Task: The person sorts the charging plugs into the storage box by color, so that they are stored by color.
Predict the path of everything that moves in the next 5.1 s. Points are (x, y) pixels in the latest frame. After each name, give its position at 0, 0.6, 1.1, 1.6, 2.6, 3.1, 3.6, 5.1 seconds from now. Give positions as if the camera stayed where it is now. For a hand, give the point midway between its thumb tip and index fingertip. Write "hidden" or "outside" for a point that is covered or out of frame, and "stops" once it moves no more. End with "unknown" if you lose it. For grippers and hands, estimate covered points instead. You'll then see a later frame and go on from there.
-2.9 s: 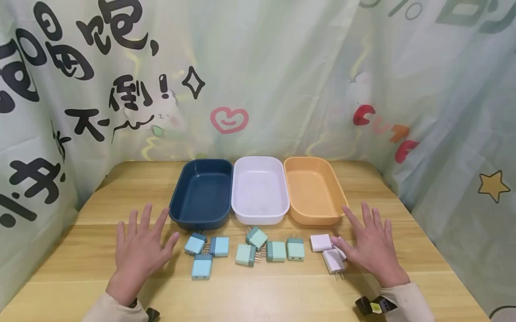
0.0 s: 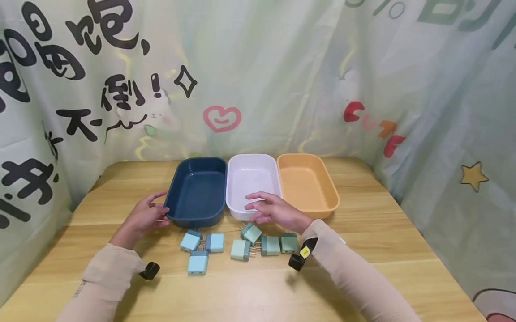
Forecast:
right hand: (253, 202) (240, 205) (232, 211) (225, 216) (219, 229) (219, 237) (220, 244) (221, 242)

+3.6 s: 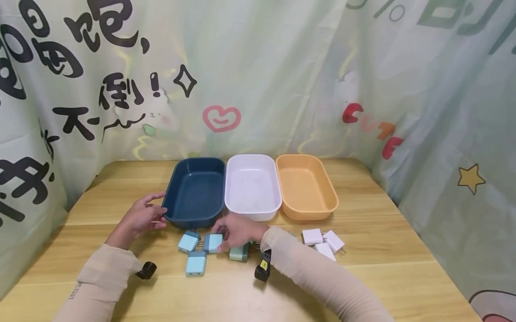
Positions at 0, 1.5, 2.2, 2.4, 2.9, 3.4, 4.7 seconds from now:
light blue charging plug: (213, 243) (215, 241) (213, 234) (212, 232) (210, 226) (207, 216) (201, 198)
right hand: (218, 245) (219, 243) (218, 235) (217, 233) (214, 227) (212, 218) (206, 201)

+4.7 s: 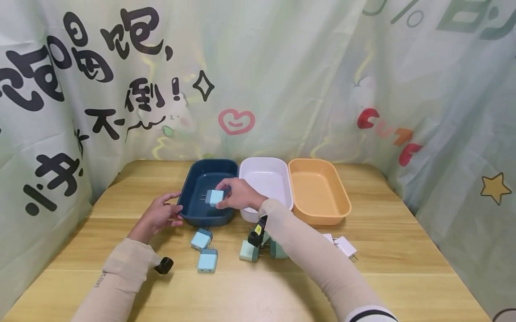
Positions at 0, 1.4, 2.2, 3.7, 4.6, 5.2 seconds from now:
right hand: (219, 200) (219, 193) (220, 207) (215, 258) (219, 259) (221, 259)

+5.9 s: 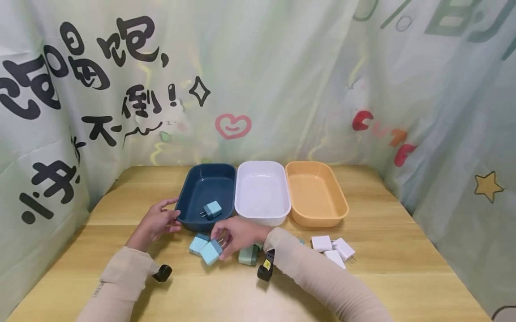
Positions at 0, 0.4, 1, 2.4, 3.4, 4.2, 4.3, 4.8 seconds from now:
light blue charging plug: (211, 252) (210, 245) (207, 234) (209, 207) (209, 193) (209, 191) stops
right hand: (221, 250) (219, 244) (217, 235) (217, 207) (218, 194) (218, 191) stops

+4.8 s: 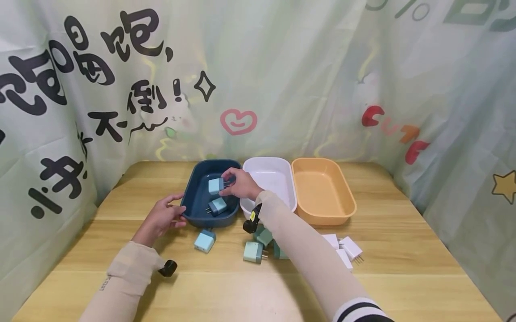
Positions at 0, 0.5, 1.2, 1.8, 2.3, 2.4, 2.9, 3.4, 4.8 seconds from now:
right hand: (224, 186) (225, 185) (227, 189) (226, 203) (232, 220) (234, 224) (234, 238) (219, 245) (212, 245)

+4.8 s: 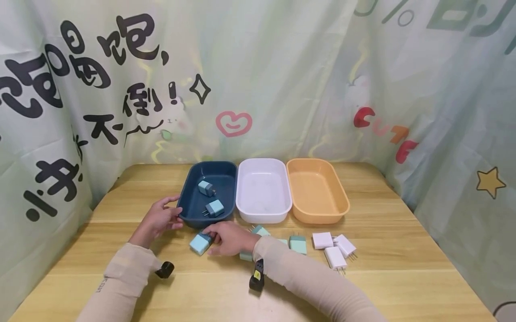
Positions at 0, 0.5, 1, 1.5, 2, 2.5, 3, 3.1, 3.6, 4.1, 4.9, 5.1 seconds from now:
light blue charging plug: (201, 243) (202, 250) (201, 256) (201, 251) (199, 247) (196, 235) (199, 223) (199, 220) (205, 211) (203, 203) (200, 197) (200, 196)
right hand: (208, 246) (209, 250) (207, 255) (208, 253) (206, 247) (203, 236) (205, 225) (206, 223) (211, 212) (210, 204) (206, 198) (206, 197)

